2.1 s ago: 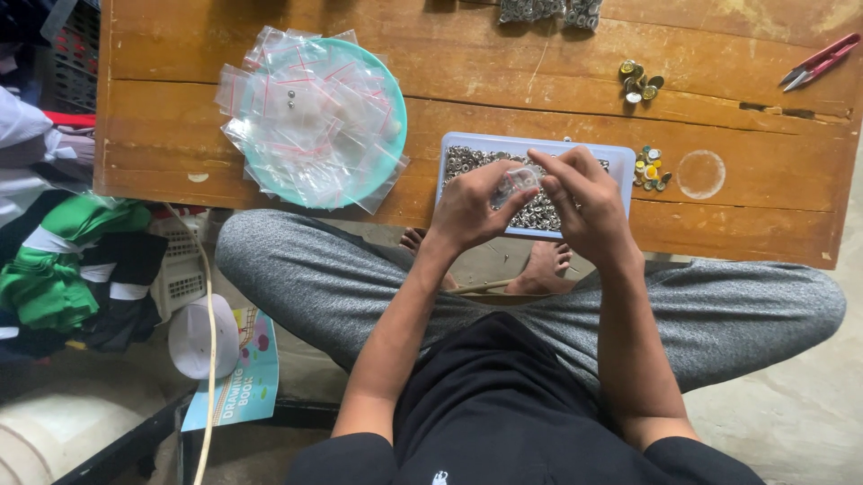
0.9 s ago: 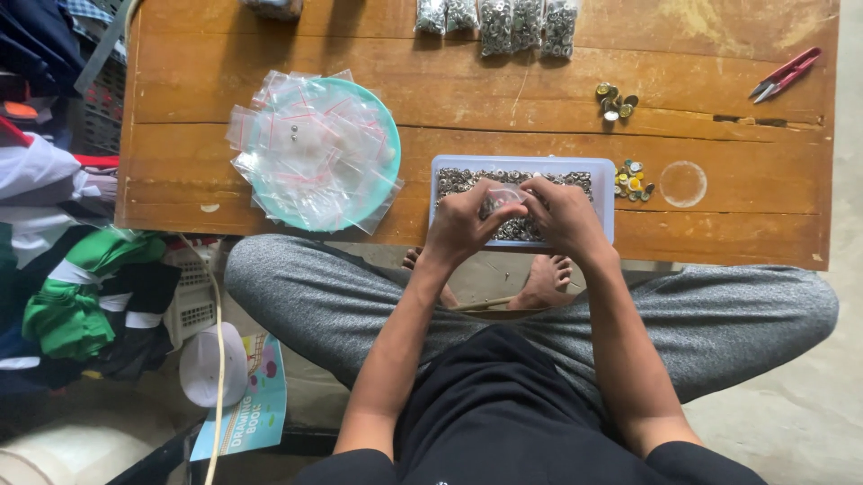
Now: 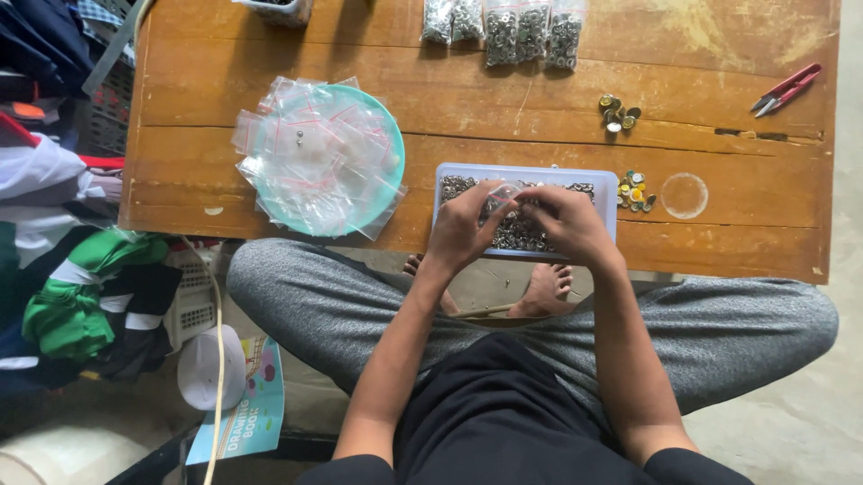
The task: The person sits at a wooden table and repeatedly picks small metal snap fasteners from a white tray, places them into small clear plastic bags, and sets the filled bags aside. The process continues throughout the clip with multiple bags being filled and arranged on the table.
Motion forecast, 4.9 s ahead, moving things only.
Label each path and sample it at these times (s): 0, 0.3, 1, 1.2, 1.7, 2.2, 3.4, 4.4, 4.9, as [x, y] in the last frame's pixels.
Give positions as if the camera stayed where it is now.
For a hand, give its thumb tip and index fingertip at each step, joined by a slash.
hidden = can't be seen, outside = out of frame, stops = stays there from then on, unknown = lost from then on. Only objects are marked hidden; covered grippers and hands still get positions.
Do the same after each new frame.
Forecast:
small clear zip bag: [498, 202] [498, 206] [498, 211] [497, 205] [477, 196] [481, 189] [494, 204] [476, 191] [469, 189]
left hand: [515, 206]/[509, 187] [518, 213]/[507, 194] [522, 217]/[509, 207] [517, 207]/[510, 209] [499, 202]/[491, 183] [500, 197]/[494, 167] [518, 207]/[508, 200] [498, 202]/[487, 176] [486, 193]/[478, 166]
right hand: [523, 209]/[513, 196] [534, 204]/[521, 189] [514, 203]/[502, 180] [529, 198]/[522, 188] [539, 230]/[541, 203] [525, 222]/[505, 200] [541, 202]/[532, 195] [521, 203]/[514, 188] [508, 224]/[502, 219]

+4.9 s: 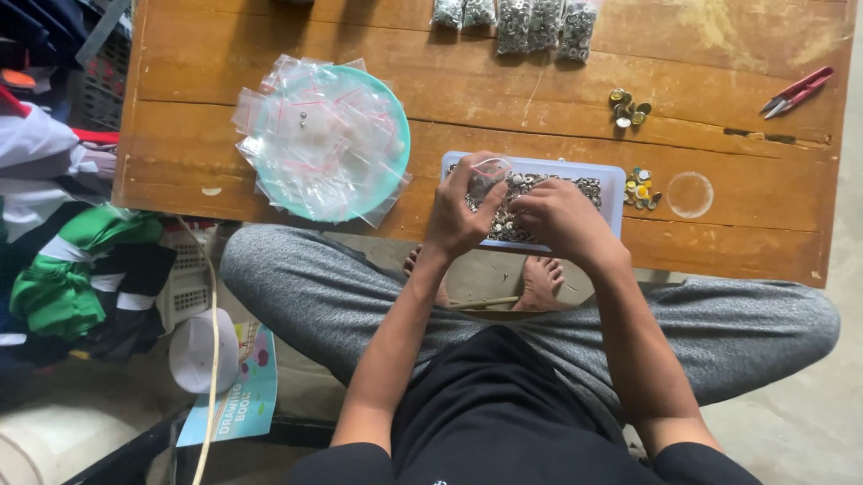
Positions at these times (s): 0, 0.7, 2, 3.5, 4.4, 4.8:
small clear zip bag: [485, 179] [504, 188] [499, 183] [514, 197] [496, 189] [501, 190]
left hand: [503, 184]/[496, 156] [527, 194]/[522, 172] [519, 190]/[514, 173] [533, 206]/[526, 184] [525, 196]/[506, 182] [522, 195]/[514, 189]
right hand: [520, 218]/[514, 213] [556, 187]/[542, 177] [560, 194]/[567, 181] [541, 185]/[524, 181] [516, 226]/[503, 217] [560, 195]/[553, 178]

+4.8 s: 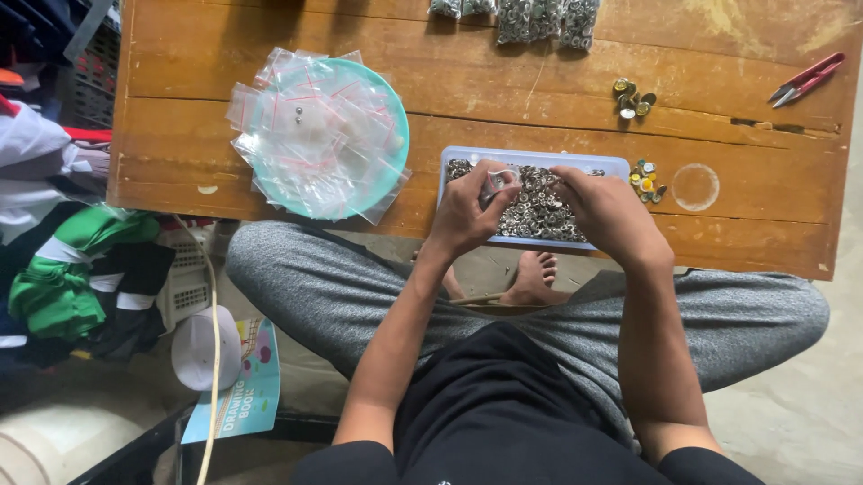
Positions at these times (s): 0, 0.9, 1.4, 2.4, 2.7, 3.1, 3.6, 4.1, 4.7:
small clear zip bag: [498, 185] [500, 197] [501, 195] [503, 193] [492, 179] [495, 181] [512, 184] [516, 189] [496, 187]
left hand: [519, 190]/[511, 184] [528, 203]/[516, 189] [532, 202]/[518, 191] [532, 203]/[518, 184] [510, 193]/[503, 166] [523, 202]/[515, 163] [528, 204]/[524, 176] [529, 209]/[525, 189] [523, 197]/[516, 188]
right hand: [558, 189]/[552, 171] [518, 184]/[507, 165] [520, 176]/[501, 162] [531, 166]/[516, 147] [522, 179]/[512, 166] [507, 208]/[507, 202] [542, 190]/[536, 179] [546, 186]/[535, 177] [526, 182]/[507, 168]

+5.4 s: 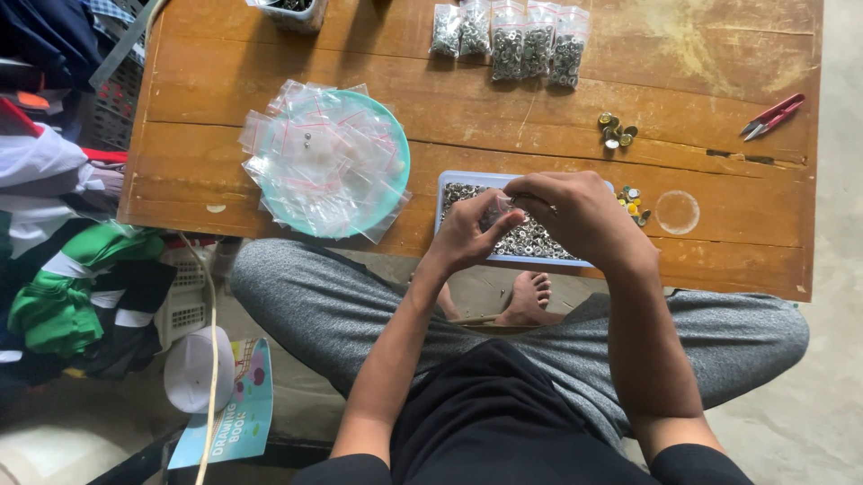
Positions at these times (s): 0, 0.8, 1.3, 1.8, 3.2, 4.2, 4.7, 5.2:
left hand: [520, 218]/[511, 216] [513, 211]/[508, 212] [512, 207]/[504, 212] [507, 203]/[504, 206] [506, 201]/[499, 213] [517, 212]/[504, 202] [539, 219]/[518, 216] [519, 228]/[523, 197]
right hand: [521, 201]/[505, 197] [541, 206]/[529, 197] [525, 216]/[527, 198] [523, 223]/[518, 222] [499, 232]/[496, 218] [534, 207]/[530, 211] [508, 208]/[518, 204] [539, 191]/[544, 190]

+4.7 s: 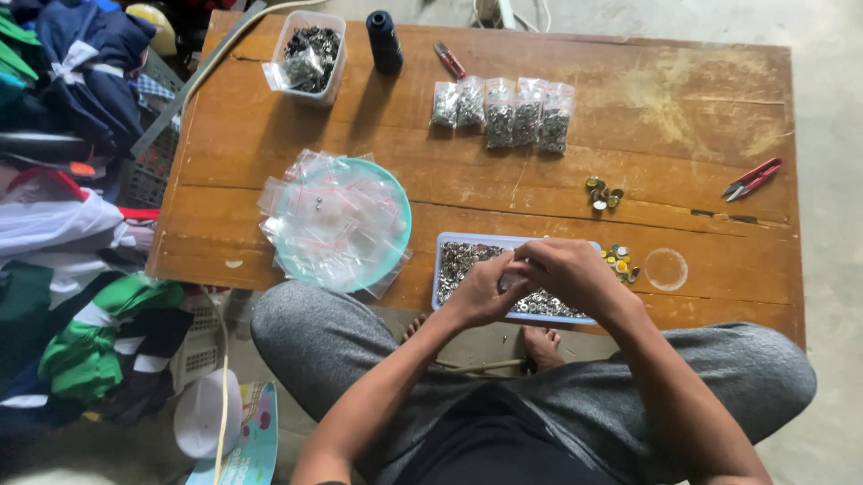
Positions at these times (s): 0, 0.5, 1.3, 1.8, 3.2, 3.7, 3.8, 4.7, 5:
small clear zip bag: [512, 276] [518, 267] [503, 255] [507, 260] [517, 268] [512, 261] [510, 261] [516, 264] [518, 273]
left hand: [546, 282]/[525, 276] [527, 286]/[531, 256] [526, 263]/[522, 250] [531, 267]/[521, 258] [540, 282]/[532, 259] [528, 280]/[525, 254] [528, 276]/[526, 257] [530, 273]/[522, 257] [533, 283]/[526, 266]
right hand: [516, 267]/[525, 264] [546, 249]/[551, 248] [550, 278]/[534, 268] [553, 268]/[548, 259] [542, 276]/[536, 248] [541, 276]/[535, 271] [546, 275]/[540, 267] [541, 254]/[537, 252] [530, 269]/[522, 257]

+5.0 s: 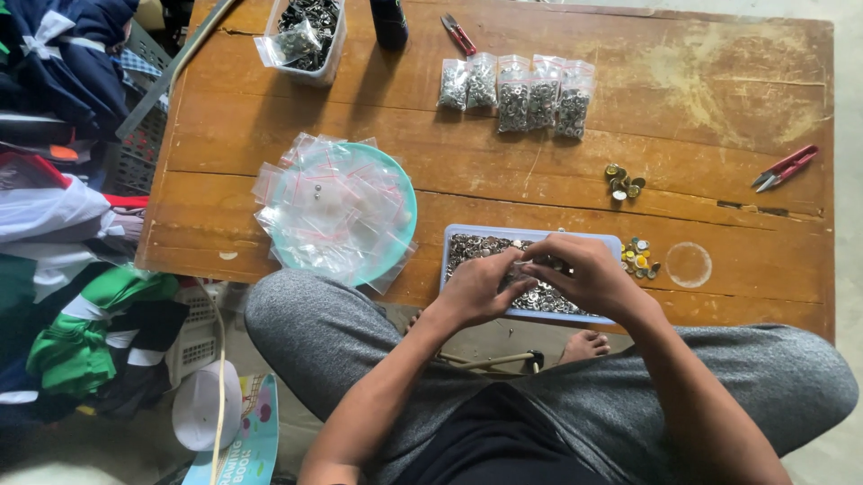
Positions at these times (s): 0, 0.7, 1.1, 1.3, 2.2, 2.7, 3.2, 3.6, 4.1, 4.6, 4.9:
small clear zip bag: [516, 273] [521, 275] [514, 271] [512, 271] [521, 279] [516, 280] [517, 273] [504, 255] stops
left hand: [532, 285]/[525, 266] [531, 283]/[536, 267] [530, 274]/[534, 262] [526, 271]/[532, 262] [541, 290]/[536, 269] [538, 291]/[532, 270] [538, 285]/[536, 265] [528, 268]/[523, 242] [526, 269]/[518, 244] stops
right hand: [529, 270]/[521, 258] [538, 257]/[537, 252] [520, 290]/[523, 288] [528, 287]/[531, 289] [543, 267]/[530, 256] [541, 275]/[524, 270] [552, 264]/[538, 257] [561, 276]/[541, 267] [526, 290]/[516, 276] [539, 285]/[527, 276] [536, 276]/[528, 276]

